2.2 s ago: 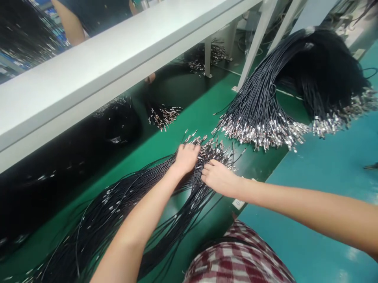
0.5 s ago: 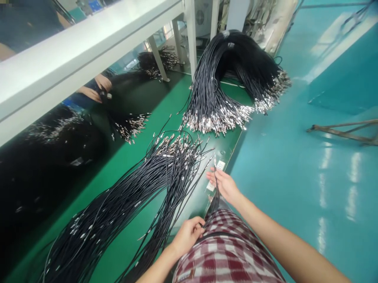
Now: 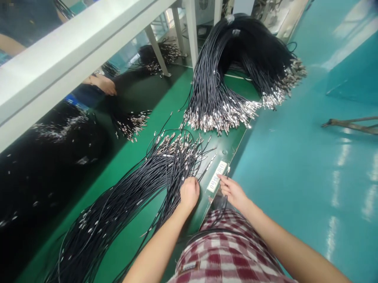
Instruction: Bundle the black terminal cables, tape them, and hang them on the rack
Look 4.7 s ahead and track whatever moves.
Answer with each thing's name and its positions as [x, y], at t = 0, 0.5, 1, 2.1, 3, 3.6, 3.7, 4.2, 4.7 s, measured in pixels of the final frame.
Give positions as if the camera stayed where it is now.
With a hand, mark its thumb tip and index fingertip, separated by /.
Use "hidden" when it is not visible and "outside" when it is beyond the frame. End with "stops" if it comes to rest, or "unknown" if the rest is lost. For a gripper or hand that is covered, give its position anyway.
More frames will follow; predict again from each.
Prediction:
bunch of black terminal cables: [220, 214] [220, 217] [215, 223] [201, 222] [200, 221] [223, 248] [218, 253] [155, 248] [201, 211]
left hand: [197, 182]/[198, 183] [211, 195]/[206, 197] [207, 200]/[203, 204] [183, 228]/[184, 248] [186, 216]/[181, 226] [206, 221]/[202, 237] [184, 237]/[178, 275] outside [191, 180]/[193, 180]
right hand: [219, 175]/[219, 177] [212, 180]/[212, 183] [216, 183]/[213, 187] [222, 173]/[228, 191] [197, 198]/[195, 188] [359, 261]/[324, 273] outside/[344, 247] [214, 167]/[213, 182] [214, 168]/[211, 171]

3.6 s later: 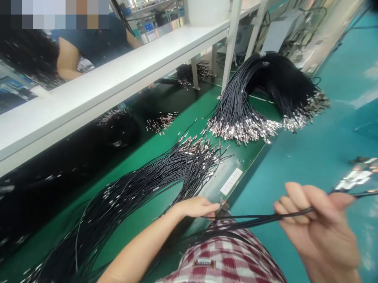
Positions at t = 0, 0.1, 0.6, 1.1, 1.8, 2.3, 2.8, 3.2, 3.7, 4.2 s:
bunch of black terminal cables: [242, 222] [237, 223] [172, 222] [214, 205] [218, 200] [221, 200] [234, 193] [229, 207] [227, 204] [226, 218]
left hand: [223, 207]/[214, 225] [201, 217]/[190, 251] [83, 267]/[94, 270] [207, 177]/[208, 178] [214, 170]/[213, 171] [215, 166]/[213, 168] [225, 192]/[225, 196] [212, 184]/[211, 184] [221, 183]/[222, 186] [212, 190]/[213, 193]
right hand: [355, 198]/[333, 230] [372, 177]/[351, 213] [233, 166]/[230, 181] [231, 170]/[228, 173] [233, 170]/[231, 177] [238, 172]/[231, 176] [248, 171]/[238, 171] [248, 178]/[248, 192] [236, 175]/[229, 178] [240, 185]/[236, 193]

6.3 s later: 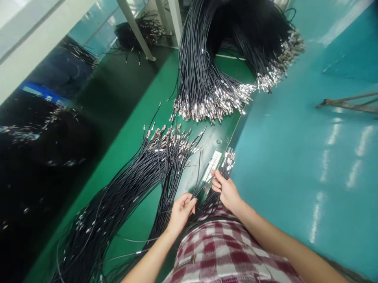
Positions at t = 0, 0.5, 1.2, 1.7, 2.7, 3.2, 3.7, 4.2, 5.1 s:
bunch of black terminal cables: [209, 204] [210, 204] [209, 205] [213, 205] [205, 209] [206, 204] [205, 210] [200, 226] [198, 207]
left hand: [198, 198]/[194, 204] [207, 190]/[207, 195] [196, 195]/[196, 200] [206, 189]/[208, 191] [199, 196]/[198, 203] [191, 214]/[194, 218] [191, 240]/[193, 238] [182, 211]/[187, 208] [162, 180]/[161, 179]
right hand: [215, 170]/[210, 173] [207, 173]/[207, 176] [215, 168]/[209, 169] [221, 171]/[219, 180] [201, 173]/[201, 179] [216, 166]/[215, 174] unknown

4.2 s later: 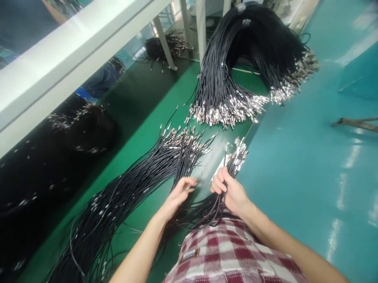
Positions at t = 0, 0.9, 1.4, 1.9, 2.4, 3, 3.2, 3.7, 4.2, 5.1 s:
bunch of black terminal cables: [211, 209] [207, 199] [203, 199] [206, 197] [208, 197] [213, 197] [214, 197] [212, 198] [208, 205] [209, 196]
left hand: [195, 197]/[198, 198] [174, 172]/[174, 172] [196, 182]/[195, 186] [208, 185]/[201, 191] [196, 178]/[196, 184] [209, 187]/[207, 180] [211, 179]/[213, 188] [206, 181]/[208, 190] [197, 197]/[196, 211] [197, 168]/[197, 167]
right hand: [223, 165]/[223, 181] [225, 160]/[229, 175] [206, 161]/[206, 161] [208, 160]/[209, 165] [220, 161]/[216, 165] [219, 161]/[217, 166] [220, 162]/[216, 166] [221, 163]/[213, 163] [223, 161]/[222, 171] [227, 158]/[225, 169]

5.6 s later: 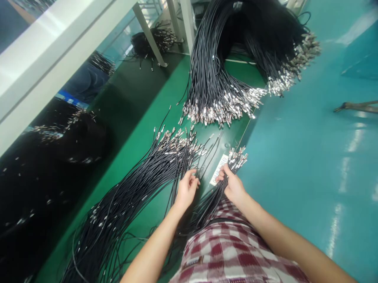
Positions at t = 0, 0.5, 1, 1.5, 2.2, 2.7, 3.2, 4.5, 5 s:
bunch of black terminal cables: [208, 206] [216, 205] [212, 214] [206, 209] [211, 207] [205, 211] [214, 204] [212, 206] [208, 209]
left hand: [197, 179]/[198, 175] [211, 212]/[213, 211] [201, 209]/[199, 220] [185, 188]/[186, 189] [198, 205]/[197, 214] [184, 178]/[183, 178] [207, 200]/[207, 208] [203, 209]/[206, 213] [184, 183]/[186, 184]
right hand: [222, 163]/[222, 169] [222, 167]/[219, 170] [226, 165]/[226, 179] [221, 164]/[223, 174] [230, 163]/[223, 172] [218, 165]/[221, 173] [219, 165]/[216, 170] [221, 164]/[220, 172] [218, 166]/[221, 173]

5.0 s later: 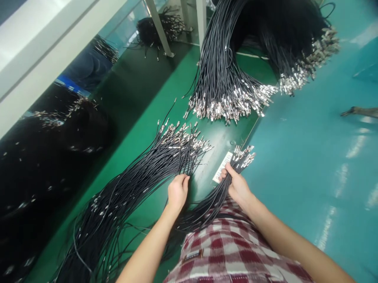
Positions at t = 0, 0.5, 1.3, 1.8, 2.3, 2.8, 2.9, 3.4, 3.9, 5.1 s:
left hand: [187, 177]/[189, 179] [205, 175]/[204, 179] [211, 187]/[212, 192] [192, 174]/[192, 176] [212, 177]/[213, 181] [188, 176]/[191, 177] [189, 176]/[191, 177] [200, 184]/[201, 185] [185, 171]/[186, 171] [192, 175]/[193, 175]
right hand: [224, 162]/[227, 169] [221, 163]/[223, 170] [223, 163]/[223, 171] [220, 165]/[225, 172] [222, 164]/[220, 171] [223, 165]/[224, 169] [221, 165]/[223, 170] [220, 164]/[219, 165] [222, 164]/[220, 168] [222, 166]/[224, 173]

